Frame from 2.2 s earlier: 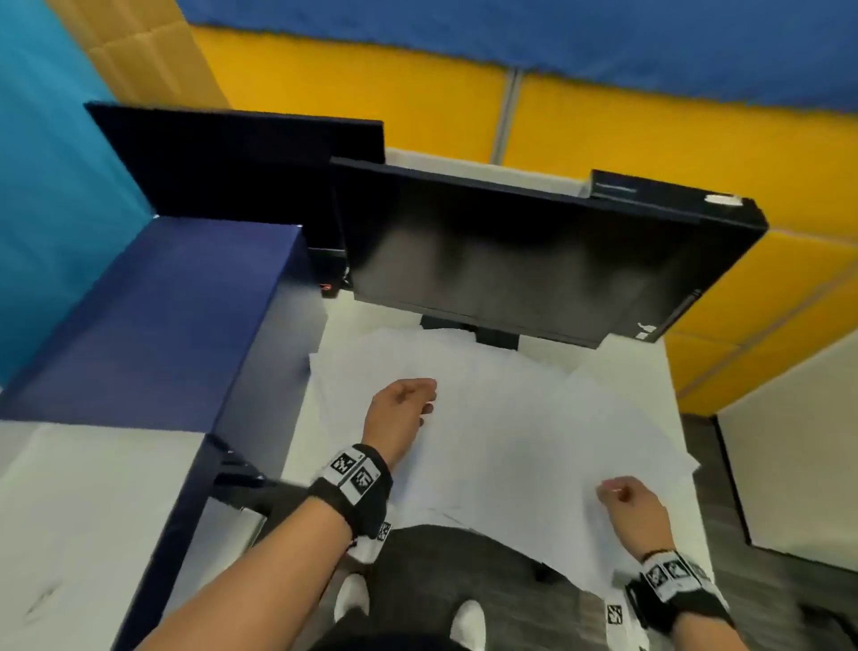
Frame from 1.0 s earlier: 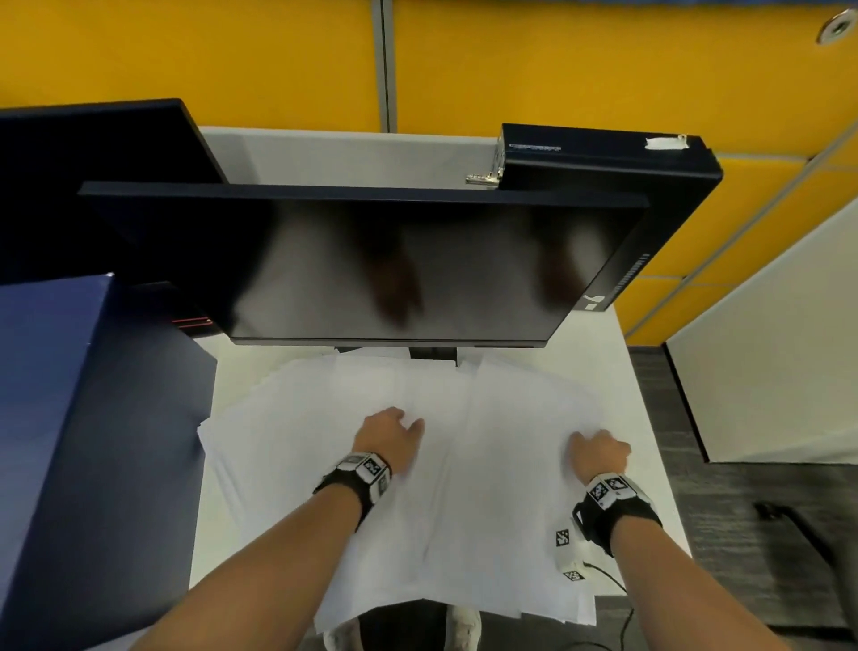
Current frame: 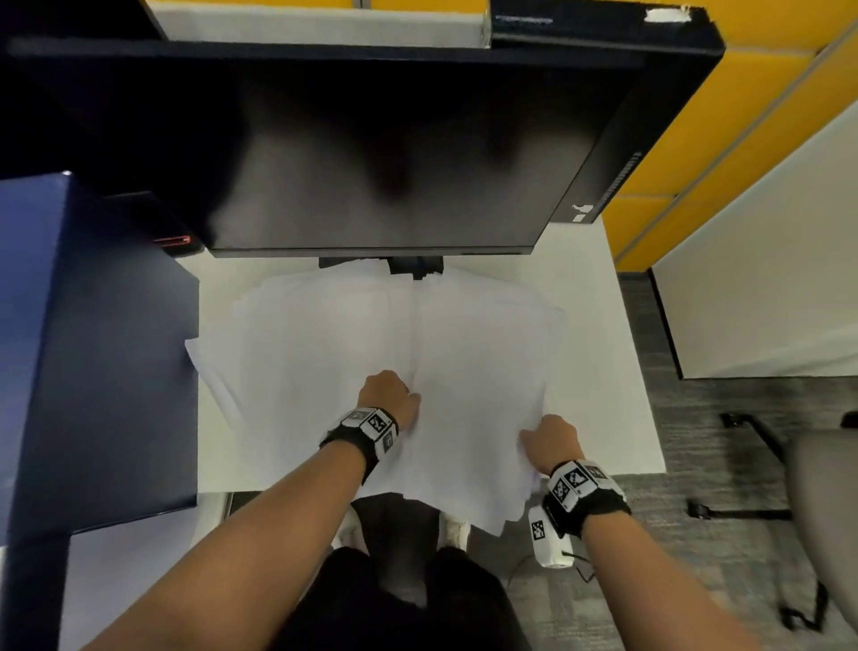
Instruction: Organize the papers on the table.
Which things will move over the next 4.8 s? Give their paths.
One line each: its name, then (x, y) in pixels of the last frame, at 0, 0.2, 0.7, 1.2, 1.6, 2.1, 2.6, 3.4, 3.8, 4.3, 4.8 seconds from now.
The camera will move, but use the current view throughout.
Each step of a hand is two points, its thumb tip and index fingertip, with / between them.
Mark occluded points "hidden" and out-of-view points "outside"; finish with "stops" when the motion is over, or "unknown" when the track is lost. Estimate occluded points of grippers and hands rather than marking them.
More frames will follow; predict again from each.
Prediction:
stack of white papers: (402, 376) (399, 380) (402, 383) (395, 386) (389, 392) (380, 385) (379, 388) (411, 389) (423, 388) stops
left hand: (416, 398)/(405, 414) (397, 379)/(385, 379) (361, 355)/(336, 345) (356, 346)/(323, 344) (364, 379)/(357, 388) (403, 399)/(388, 399) (266, 363)/(208, 382) (320, 343)/(316, 349) (332, 331)/(321, 335) (342, 332)/(330, 335) (352, 352)/(340, 355)
right hand: (529, 432)/(535, 441) (547, 399)/(558, 414) (534, 351)/(563, 339) (503, 357)/(527, 344) (521, 381)/(523, 388) (489, 399)/(509, 394) (524, 361)/(544, 357) (533, 357)/(564, 360) (533, 343)/(560, 344) (510, 333)/(531, 327) (483, 366)/(514, 356)

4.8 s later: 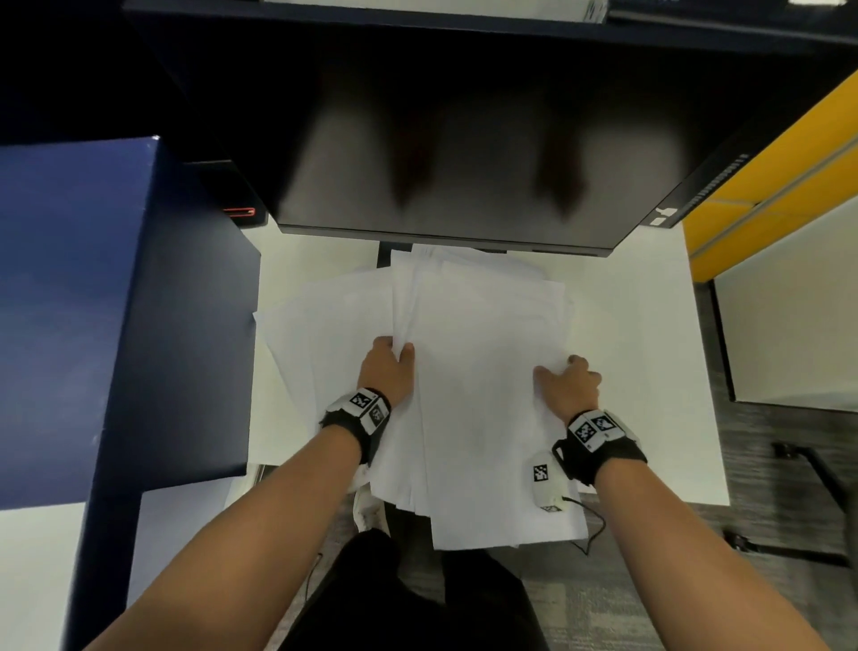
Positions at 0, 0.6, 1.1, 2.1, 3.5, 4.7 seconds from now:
stack of white papers: (476, 389) (468, 396) (460, 392) (407, 402) (393, 403) (396, 407)
left hand: (408, 342)/(394, 343) (386, 395)/(375, 418) (360, 336)/(351, 344) (289, 341)/(303, 363) (307, 365)/(313, 401) (364, 361)/(344, 374)
right hand: (541, 370)/(573, 363) (556, 432)/(563, 449) (525, 347)/(549, 344) (489, 330)/(505, 329) (475, 370)/(482, 368) (415, 366)/(466, 351)

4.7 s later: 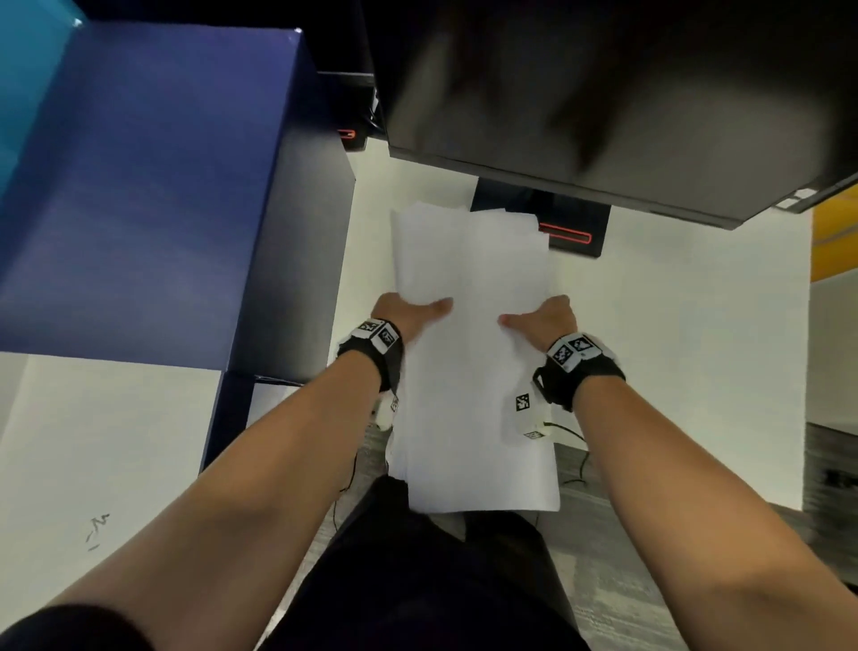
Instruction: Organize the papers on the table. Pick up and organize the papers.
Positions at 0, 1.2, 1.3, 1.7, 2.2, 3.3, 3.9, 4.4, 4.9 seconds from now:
stack of white papers: (473, 352) (596, 233) (599, 234) (649, 168) (606, 233) (617, 260) (613, 265) (613, 272) (614, 278)
left hand: (455, 299)/(426, 311) (532, 236)/(519, 221) (534, 223)/(521, 206) (545, 153)/(528, 105) (549, 256)/(534, 221) (565, 208)/(535, 173) (551, 156)/(551, 161) (594, 182)/(604, 164) (611, 174)/(606, 159)
right hand: (499, 315)/(549, 309) (627, 272)/(654, 253) (636, 260)/(662, 243) (674, 242)/(705, 213) (641, 278)/(660, 254) (668, 275)/(702, 249) (698, 253)/(739, 221) (671, 270)/(701, 246) (676, 280)/(706, 250)

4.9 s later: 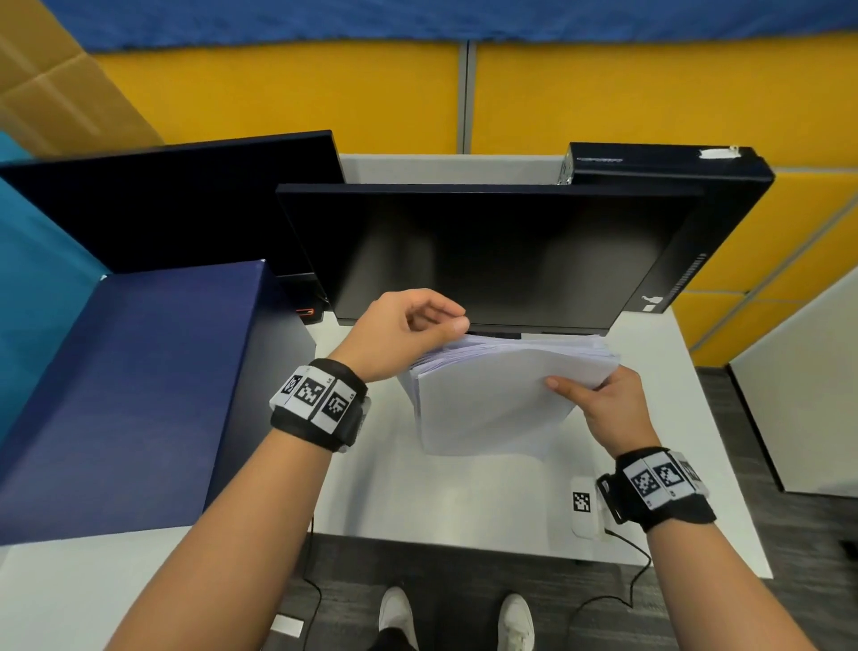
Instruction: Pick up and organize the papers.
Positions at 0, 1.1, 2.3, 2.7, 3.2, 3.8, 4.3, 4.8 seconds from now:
stack of white papers: (499, 389) (498, 385) (494, 372) (499, 384) (497, 374) (491, 387) (496, 347) (499, 378)
left hand: (465, 324)/(464, 314) (406, 343)/(425, 338) (450, 333)/(428, 322) (429, 311)/(434, 317) (464, 347)/(453, 348) (389, 367)/(370, 335) (424, 367)/(415, 359) (429, 386)/(415, 371)
right hand: (549, 382)/(559, 358) (553, 373)/(559, 353) (545, 355)/(561, 333) (578, 317)/(574, 325) (557, 346)/(579, 327) (575, 370)/(576, 349) (584, 390)/(582, 375) (574, 395)/(583, 384)

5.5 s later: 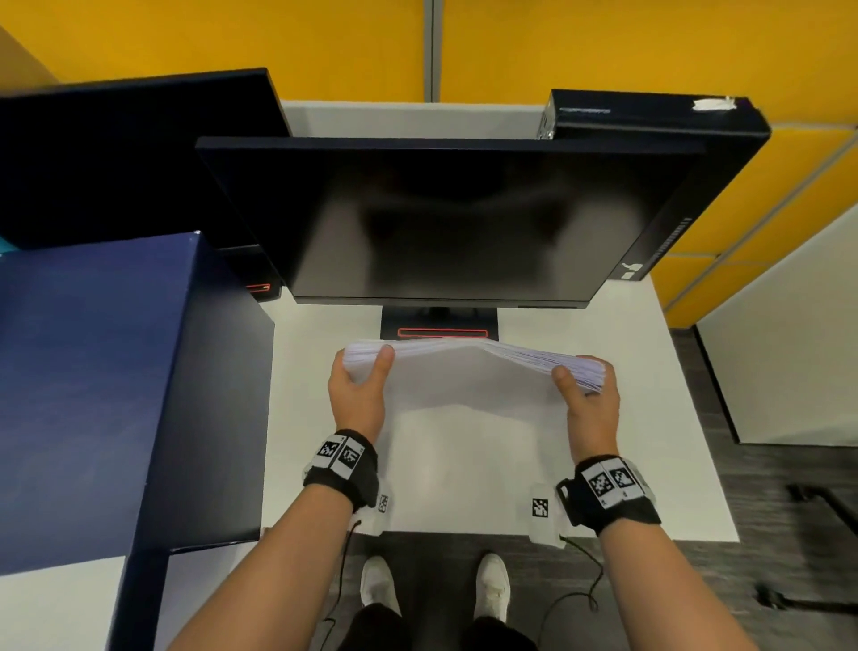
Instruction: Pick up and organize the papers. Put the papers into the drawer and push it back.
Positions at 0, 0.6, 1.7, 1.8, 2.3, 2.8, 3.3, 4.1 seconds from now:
stack of white papers: (472, 372) (473, 368) (471, 375) (472, 378) (473, 355) (478, 334) (483, 363) (498, 337)
left hand: (388, 347)/(373, 344) (400, 374)/(380, 352) (374, 338)/(377, 352) (370, 334)/(376, 355) (438, 308)/(415, 302) (422, 335)/(368, 269) (431, 368)/(425, 360) (401, 382)/(406, 376)
right hand: (552, 368)/(573, 362) (550, 378)/(562, 354) (569, 365)/(572, 368) (580, 354)/(575, 373) (526, 362)/(558, 308) (524, 339)/(536, 319) (508, 384)/(523, 357) (584, 419)/(566, 431)

